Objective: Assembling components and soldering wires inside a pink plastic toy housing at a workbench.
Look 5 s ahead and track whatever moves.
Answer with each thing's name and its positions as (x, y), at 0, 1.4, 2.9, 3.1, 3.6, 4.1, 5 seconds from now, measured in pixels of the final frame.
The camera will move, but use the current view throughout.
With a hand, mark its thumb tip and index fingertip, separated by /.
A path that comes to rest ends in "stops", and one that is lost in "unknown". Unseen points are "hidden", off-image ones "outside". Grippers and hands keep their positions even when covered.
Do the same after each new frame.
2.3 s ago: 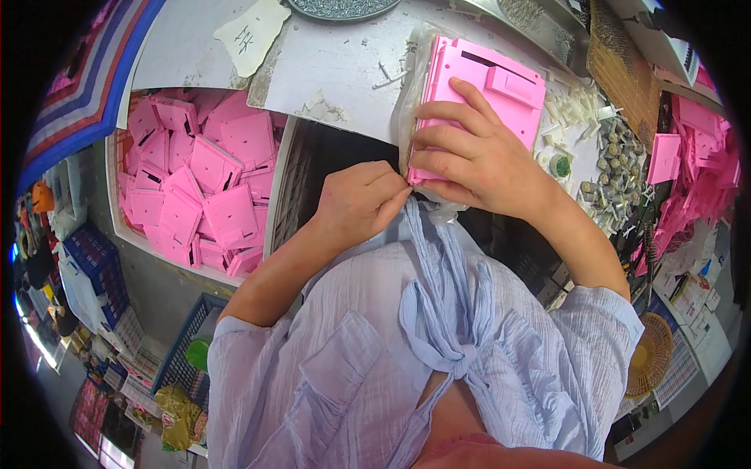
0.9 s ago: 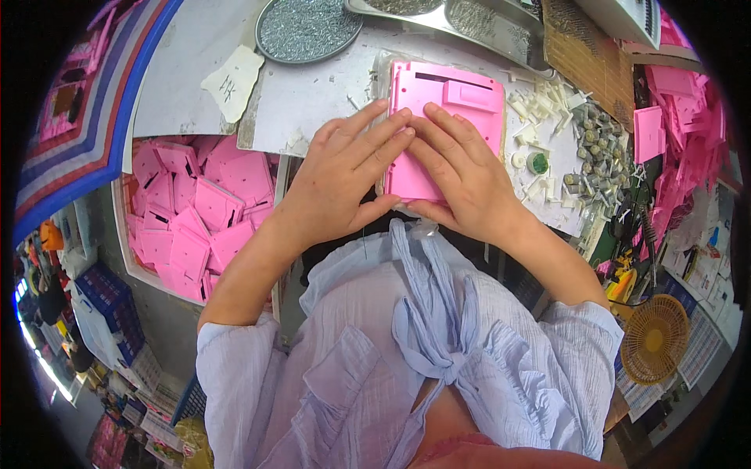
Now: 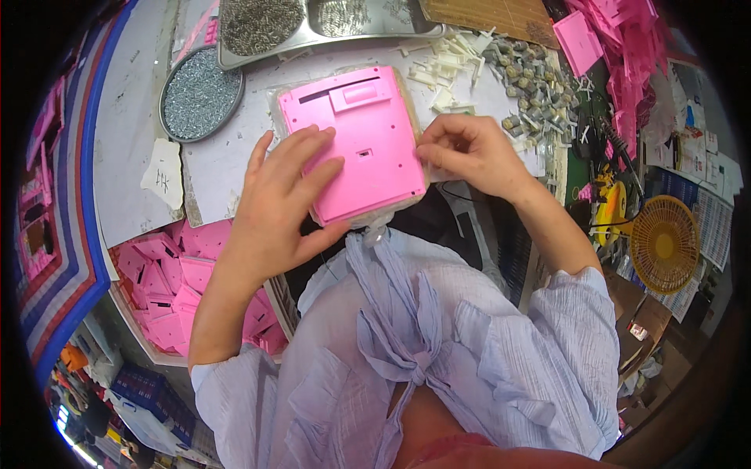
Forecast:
left hand: (318, 203)/(318, 156) (279, 105)/(272, 103) (395, 144)/(386, 134) (361, 135)/(353, 113) (190, 104)/(187, 108) (181, 107)/(176, 118) (295, 127)/(267, 132)
right hand: (420, 148)/(422, 144) (301, 21)/(309, 22) (424, 84)/(418, 72) (425, 72)/(417, 58) (194, 90)/(199, 83) (186, 91)/(189, 88) (475, 150)/(469, 142)

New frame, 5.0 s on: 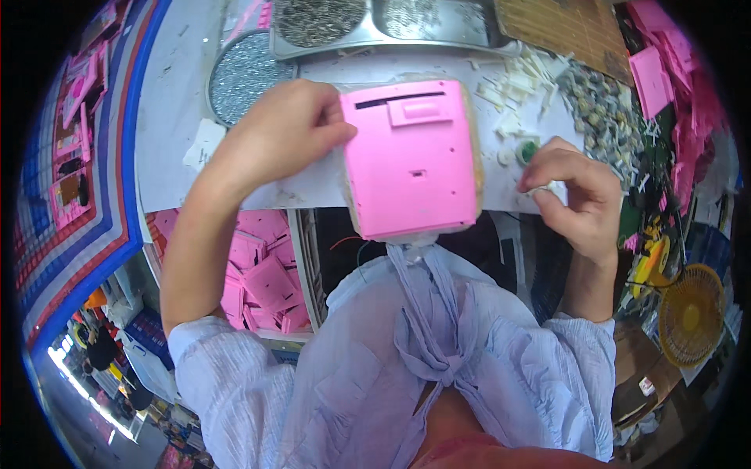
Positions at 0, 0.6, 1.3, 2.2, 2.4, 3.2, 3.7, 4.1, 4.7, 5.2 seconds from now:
gray electric screwdriver: hidden hidden hidden (596, 161) (610, 153) (602, 308) (617, 310) (617, 261) (590, 50) (582, 105)
left hand: (348, 131)/(318, 132) (337, 191)/(324, 197) (391, 207)/(387, 195) (373, 173)/(366, 148) (258, 89)/(250, 77) (373, 163)/(358, 168) (405, 184)/(398, 177) (405, 189)/(398, 185) (405, 194)/(397, 190) (405, 191)/(408, 183)
right hand: (534, 193)/(529, 184) (464, 203)/(455, 186) unknown

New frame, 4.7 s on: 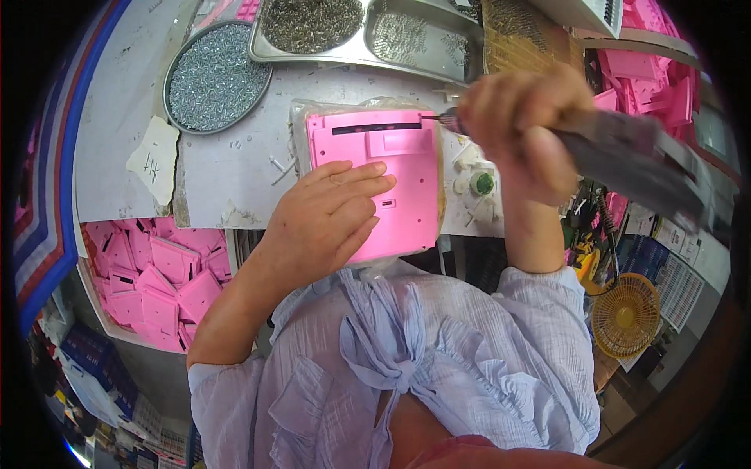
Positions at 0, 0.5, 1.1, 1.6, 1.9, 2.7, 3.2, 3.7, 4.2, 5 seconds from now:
gray electric screwdriver: (598, 147) (595, 236) (439, 313) (407, 68) (426, 45) (495, 321) (442, 407) (479, 383) (358, 392) (349, 468)
left hand: (369, 220)/(362, 217) (371, 218)/(376, 212) (340, 210)/(339, 203) (361, 226)/(338, 233) (360, 224)/(339, 233) (342, 217)/(333, 209) (341, 220)/(331, 208) (215, 75)/(204, 77) (214, 55)/(206, 67) (334, 256)/(333, 243)
right hand: (543, 154)/(541, 136) (597, 291)/(584, 217) (516, 331)/(490, 247) (308, 112)/(339, 93) (291, 105)/(328, 85) (453, 334)/(400, 200) (449, 388)/(420, 282) (467, 367)/(446, 270) (320, 301)/(333, 286) (389, 404)/(383, 343)

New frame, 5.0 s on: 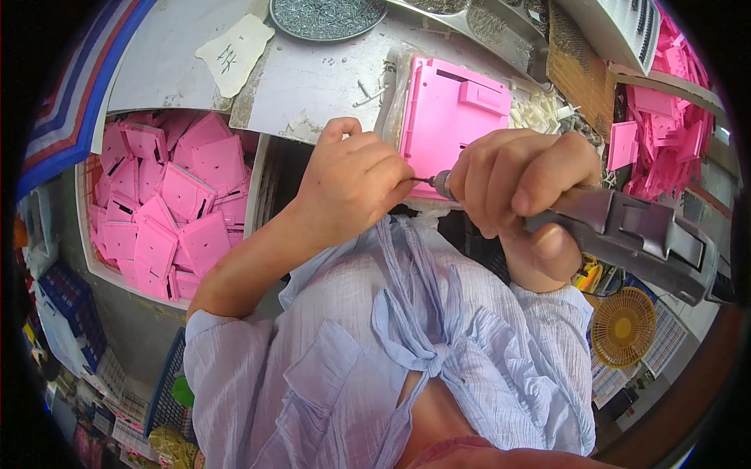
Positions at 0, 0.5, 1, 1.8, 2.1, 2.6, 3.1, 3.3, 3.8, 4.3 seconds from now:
closed pink plastic toy housing: (454, 129) (454, 129) (451, 131) (417, 106) (148, 239) (154, 241) (167, 246) (181, 250) stops
gray electric screwdriver: (604, 229) (518, 295) (642, 191) (669, 230) (670, 196) (680, 166) (678, 131) hidden hidden hidden
open pink toy housing with circuit board and wires: hidden hidden hidden hidden hidden hidden hidden (138, 2) (442, 132) (433, 126)
left hand: (400, 188)/(408, 171) (384, 187)/(420, 159) (436, 168)/(466, 146) (371, 99)/(354, 66) (145, 249)/(141, 263) unknown
right hand: (539, 258)/(528, 199) (424, 256)/(441, 235) (600, 164)/(594, 149) (641, 223)/(638, 190) (645, 183)/(641, 157) (642, 156)/(650, 129) (643, 141)/(669, 147) (534, 122)/(503, 80) (480, 127)/(466, 118) (482, 130)/(496, 131)

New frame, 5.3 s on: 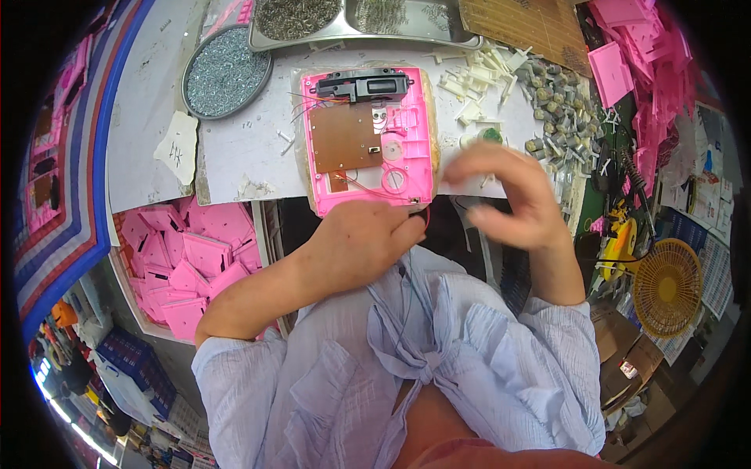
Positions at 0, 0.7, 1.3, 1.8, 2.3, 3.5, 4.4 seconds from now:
gray electric screwdriver: hidden hidden hidden hidden hidden (529, 69) (535, 47)
left hand: (408, 245)/(423, 222) (338, 259)/(330, 259) (334, 222)/(334, 208) (332, 226)/(331, 210) (333, 228)/(333, 207) (378, 127)/(375, 116) (374, 128)/(368, 128)
right hand: (452, 228)/(438, 202) (351, 222)/(337, 205) (399, 151)/(399, 136) (454, 35)/(464, 17) unknown

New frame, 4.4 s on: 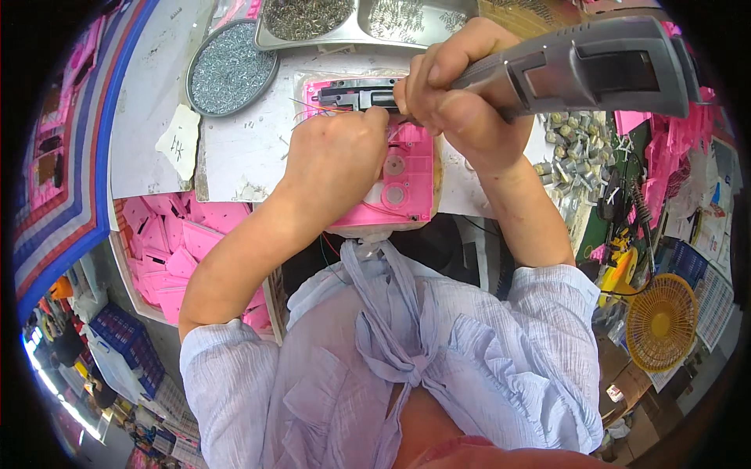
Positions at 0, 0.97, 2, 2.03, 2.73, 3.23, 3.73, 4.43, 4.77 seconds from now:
gray electric screwdriver: (552, 73) (521, 75) (530, 70) (530, 70) (559, 70) (607, 67) (598, 66) (602, 74) (605, 75)
left hand: (376, 139)/(370, 139) (377, 139)/(369, 134) (373, 153)/(378, 140) (373, 155)/(377, 142) (380, 138)/(378, 128) (372, 141)/(370, 134) (368, 128)/(366, 124) (366, 138)/(371, 128) (362, 144)/(365, 133)
right hand: (446, 106)/(444, 74) (387, 114)/(404, 80) (403, 104)/(414, 80) (403, 105)/(415, 81) (430, 94)/(439, 63) (567, 43)/(557, 37) (560, 27)/(556, 27) (593, 40)/(579, 35) (589, 38)/(574, 30)

